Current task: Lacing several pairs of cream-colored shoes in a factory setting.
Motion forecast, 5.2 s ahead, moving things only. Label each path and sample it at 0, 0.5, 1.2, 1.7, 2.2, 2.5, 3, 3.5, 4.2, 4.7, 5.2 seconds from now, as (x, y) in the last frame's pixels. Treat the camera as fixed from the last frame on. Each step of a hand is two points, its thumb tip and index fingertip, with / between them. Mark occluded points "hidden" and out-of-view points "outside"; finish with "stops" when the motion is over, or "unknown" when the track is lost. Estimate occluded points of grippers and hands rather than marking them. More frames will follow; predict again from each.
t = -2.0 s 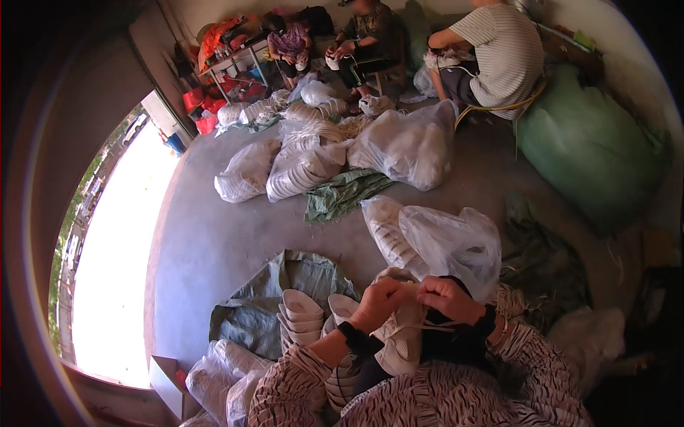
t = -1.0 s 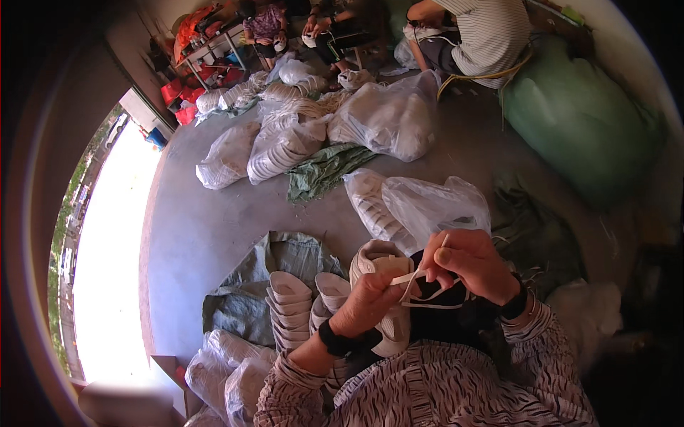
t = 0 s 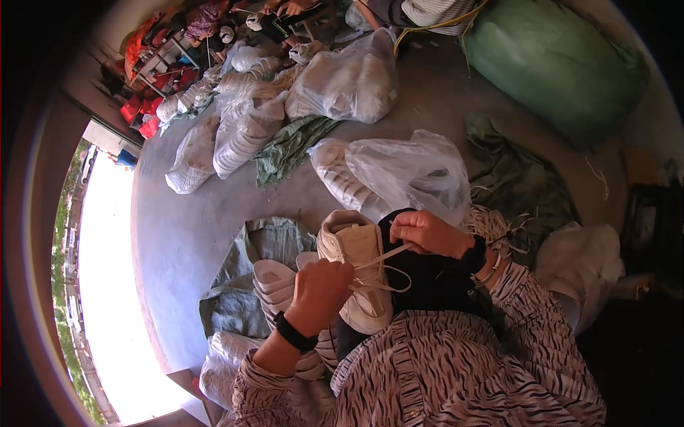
cream shoelace: (371, 264) (376, 258) (365, 266) (341, 265) (363, 269) (367, 269) (354, 271) (356, 270) (357, 269) (360, 271) (362, 272)
left hand: (350, 284)/(351, 281) (347, 273)/(344, 266) (308, 269)/(309, 269) (206, 258)/(207, 251) (269, 294)/(275, 292) (302, 285)/(306, 286) (213, 330)/(223, 328) (293, 279)/(304, 284) (327, 271)/(334, 270) (340, 273)/(341, 279) (338, 267)/(335, 260)
right hand: (393, 233)/(394, 242) (467, 197)/(465, 201) (396, 284)/(398, 283) (391, 247)/(386, 243) (449, 242)/(443, 247) (426, 230)/(419, 222) (389, 261)/(394, 258) (390, 265)/(392, 260) (389, 265)/(391, 258) (388, 265)/(391, 258) (390, 257)/(385, 250)

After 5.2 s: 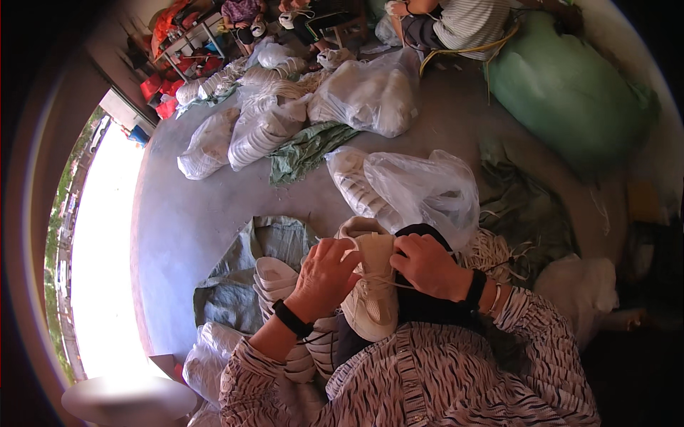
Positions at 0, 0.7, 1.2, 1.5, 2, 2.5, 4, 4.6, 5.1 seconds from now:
cream shoelace: (375, 280) (368, 279) (394, 271) (396, 277) (397, 279) (395, 277) (381, 280) (373, 283) (379, 283)
left hand: (353, 272)/(351, 264) (374, 257)/(370, 254) (363, 259)/(366, 251) (359, 270)/(366, 266) (362, 267)/(364, 259) (366, 272)/(372, 266) (396, 325)/(403, 319) (365, 264)/(366, 259) (367, 269)/(367, 263)
right hand: (404, 268)/(400, 262) (393, 268)/(380, 255) (407, 196)/(402, 203) (397, 245)/(390, 245) (403, 242)/(393, 243) (406, 239)/(397, 241) (386, 255)/(385, 252) (386, 267)/(386, 263) (382, 262)/(387, 264)

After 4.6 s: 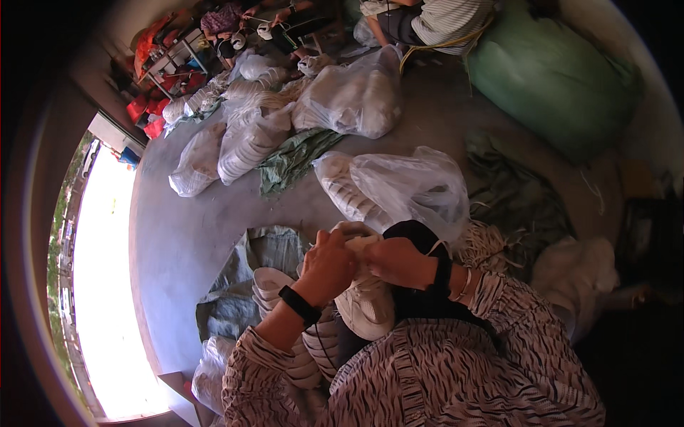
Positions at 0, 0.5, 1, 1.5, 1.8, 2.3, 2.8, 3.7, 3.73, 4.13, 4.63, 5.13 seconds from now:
cream shoelace: (363, 284) (370, 283) (366, 283) (380, 271) (359, 276) (362, 275) (366, 270) (366, 272) (367, 271) (375, 268) (365, 271) (359, 268)
left hand: (353, 266)/(354, 261) (356, 270)/(355, 264) (350, 268)/(358, 263) (342, 271)/(345, 263) (334, 275)/(334, 284) (238, 269)/(259, 280) (182, 276)/(188, 265) (332, 273)/(328, 269) (334, 271)/(329, 266) (343, 286)/(335, 277) (309, 263)/(310, 267) (251, 264)/(252, 262)
right hand: (375, 267)/(374, 263) (371, 262)/(376, 264) (371, 262)/(375, 265) (379, 238)/(381, 241) (381, 276)/(391, 270) (398, 265)/(408, 273) (499, 188)/(501, 206) (398, 259)/(397, 256) (402, 258)/(402, 255) (452, 233)/(453, 231) (403, 289)/(389, 275) (400, 267)/(402, 259)

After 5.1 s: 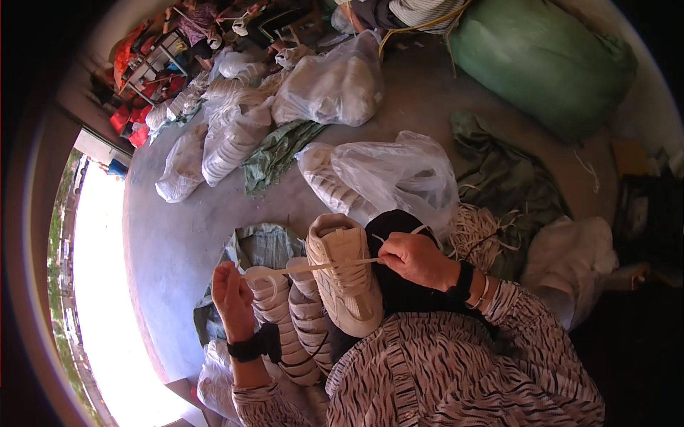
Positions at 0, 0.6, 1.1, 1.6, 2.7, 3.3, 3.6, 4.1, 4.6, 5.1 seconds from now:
cream sneaker upper: (344, 274) (344, 274) (340, 277) (340, 278) (343, 281) (355, 289) (355, 291) (350, 276) (348, 285) (351, 279)
cream shoelace: (342, 265) (356, 267) (346, 272) (346, 271) (333, 281) (372, 262) (350, 221) (344, 270) (335, 286) (350, 252)
left hand: (234, 269)/(235, 267) (270, 284)/(271, 270) (316, 281)/(321, 286) (318, 278)/(324, 286) (321, 277)/(325, 263) (360, 274)/(358, 267) (365, 274)/(360, 272) (320, 271)/(322, 258) (320, 276)/(316, 262) (339, 275)/(329, 271)
right hand: (385, 260)/(387, 252) (507, 220)/(506, 214) (370, 259)/(371, 255) (373, 255)/(373, 252) (368, 260)/(364, 254) (340, 181)/(339, 195) outside (355, 220)/(354, 216) (331, 267)/(328, 261) (372, 229)/(374, 243)

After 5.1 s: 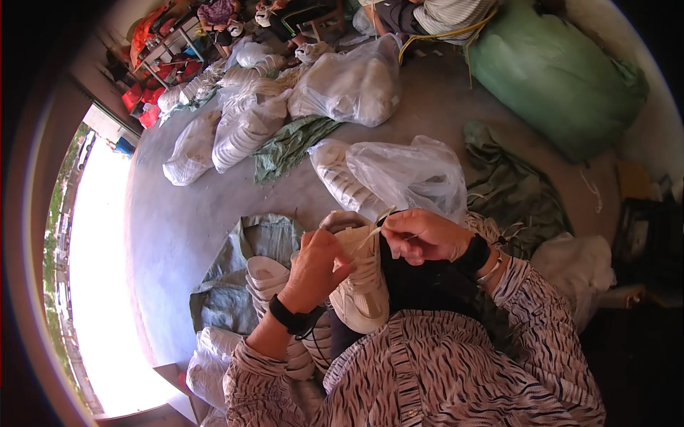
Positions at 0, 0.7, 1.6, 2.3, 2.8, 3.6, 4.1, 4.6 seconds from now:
cream shoelace: (364, 246) (464, 229) (344, 259) (348, 266) (355, 267) (359, 266) (361, 264) (355, 263)
left hand: (350, 268)/(340, 263) (395, 256)/(400, 249) (149, 285)/(149, 269) (185, 275)/(190, 272) (328, 261)/(327, 263) (335, 255)/(330, 251) (336, 262)/(334, 258) (341, 231)/(343, 240)

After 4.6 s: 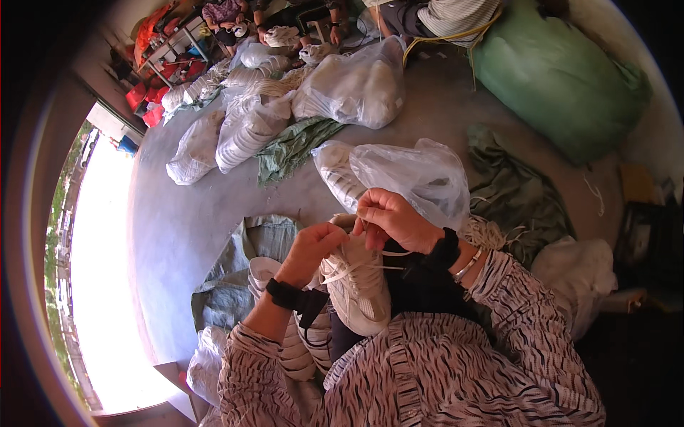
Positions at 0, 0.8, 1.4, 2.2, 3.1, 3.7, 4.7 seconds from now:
cream shoelace: (355, 267) (355, 256) (380, 253) (355, 254) (349, 260) (352, 267) (365, 258)
left hand: (341, 234)/(343, 243) (366, 242)/(374, 235) (357, 238)/(365, 215) (286, 239)/(300, 240) (226, 258)/(235, 250) (327, 266)/(329, 274) (326, 257)/(327, 264)
right hand: (357, 233)/(355, 227) (362, 209)/(366, 203) (426, 194)/(424, 197) (443, 188)/(440, 185) (386, 246)/(389, 246) (382, 246)/(380, 240) (375, 162)/(376, 167)

